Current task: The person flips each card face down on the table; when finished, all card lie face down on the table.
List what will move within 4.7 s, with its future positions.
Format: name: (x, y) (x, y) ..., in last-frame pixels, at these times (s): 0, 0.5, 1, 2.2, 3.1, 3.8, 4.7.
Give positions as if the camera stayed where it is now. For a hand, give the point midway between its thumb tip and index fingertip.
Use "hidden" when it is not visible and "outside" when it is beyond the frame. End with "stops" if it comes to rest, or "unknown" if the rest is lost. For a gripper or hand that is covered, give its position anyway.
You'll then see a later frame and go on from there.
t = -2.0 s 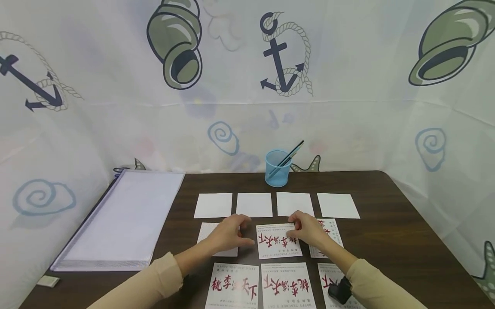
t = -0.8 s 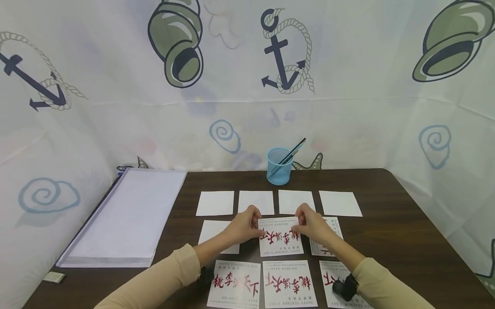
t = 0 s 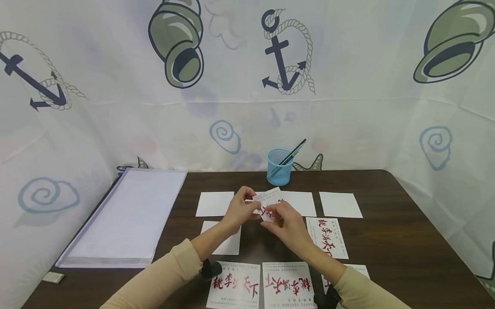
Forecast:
white card with red calligraphy: (268, 203) (264, 200) (267, 199) (272, 237) stops
left hand: (252, 200) (255, 192) (242, 197) (247, 233) (259, 226) (302, 225) (305, 228)
right hand: (259, 217) (268, 203) (281, 202) (283, 235) (300, 222) (330, 222) (331, 222)

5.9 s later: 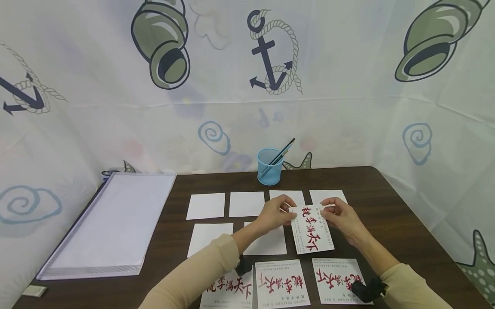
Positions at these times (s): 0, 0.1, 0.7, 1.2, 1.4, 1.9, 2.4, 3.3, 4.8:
white card with red calligraphy: (312, 228) (308, 225) (298, 202) (298, 205) (300, 203) (306, 211) (315, 228) (317, 234) (315, 233)
left hand: (289, 212) (286, 208) (282, 197) (287, 191) (281, 196) (285, 208) (291, 220) (295, 235) (219, 266)
right hand: (315, 208) (313, 206) (289, 217) (303, 205) (310, 203) (316, 211) (322, 227) (323, 233) (246, 265)

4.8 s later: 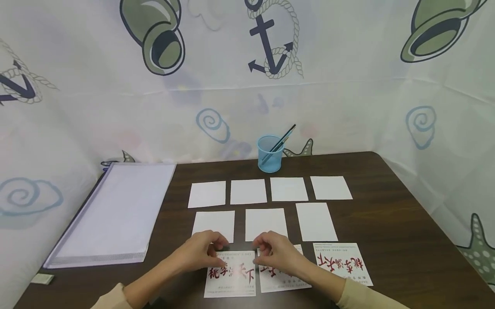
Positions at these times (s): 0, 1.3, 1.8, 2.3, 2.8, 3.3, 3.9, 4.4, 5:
white card with red calligraphy: (231, 273) (233, 269) (238, 233) (247, 206) (243, 209) (242, 210) (225, 248) (218, 268) (216, 273)
left hand: (220, 255) (216, 255) (220, 222) (228, 207) (233, 200) (215, 206) (200, 238) (194, 258) (193, 262)
right hand: (247, 253) (244, 248) (251, 218) (233, 227) (247, 213) (256, 208) (241, 247) (235, 267) (234, 273)

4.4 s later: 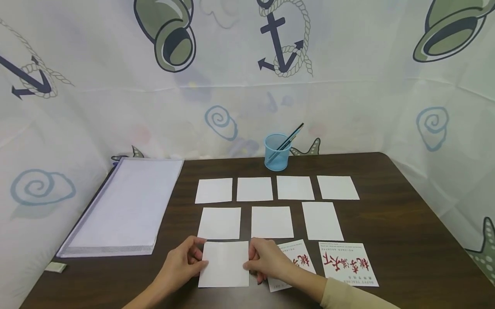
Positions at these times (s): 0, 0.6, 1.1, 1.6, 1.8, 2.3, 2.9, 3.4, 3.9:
white card with red calligraphy: (289, 265) (289, 265) (289, 265) (289, 264) (290, 264) (290, 265) (290, 257) (278, 222) (274, 216)
left hand: (201, 252) (200, 256) (223, 248) (260, 257) (261, 258) (262, 258) (264, 246) (258, 218) (261, 207)
right hand: (241, 263) (240, 268) (279, 238) (292, 244) (293, 245) (294, 244) (297, 236) (275, 228) (271, 219)

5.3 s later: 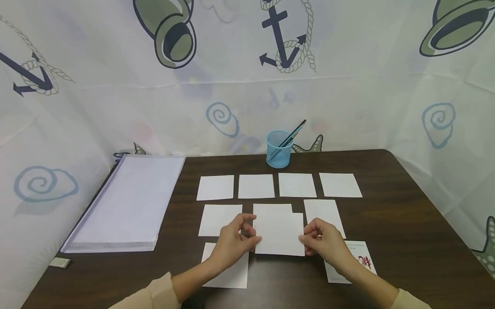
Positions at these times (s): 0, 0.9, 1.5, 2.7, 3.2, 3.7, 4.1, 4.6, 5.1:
white card with red calligraphy: (279, 233) (283, 263) stops
white card with red calligraphy: (350, 262) (350, 262) (350, 262) (350, 262) (351, 262) (351, 263) (354, 262) (331, 233) (323, 206)
left hand: (252, 228) (255, 254) (255, 254) (319, 250) (319, 252) (320, 252) (322, 248) (307, 222) (303, 209)
right hand: (295, 235) (297, 262) (299, 265) (354, 247) (356, 249) (357, 246) (361, 240) (342, 217) (307, 226)

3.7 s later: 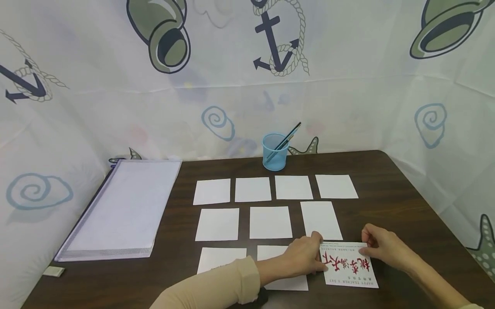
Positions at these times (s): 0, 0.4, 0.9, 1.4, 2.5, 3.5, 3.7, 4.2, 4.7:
white card with red calligraphy: (348, 264) (351, 263) (327, 235) (318, 207) (318, 210) (337, 253) (341, 259) (342, 263) (341, 264)
left hand: (317, 254) (319, 250) (304, 224) (300, 211) (289, 209) (307, 247) (309, 252) stops
right hand: (354, 247) (357, 241) (338, 218) (303, 228) (333, 207) (344, 244) (347, 250) (351, 256) (352, 258)

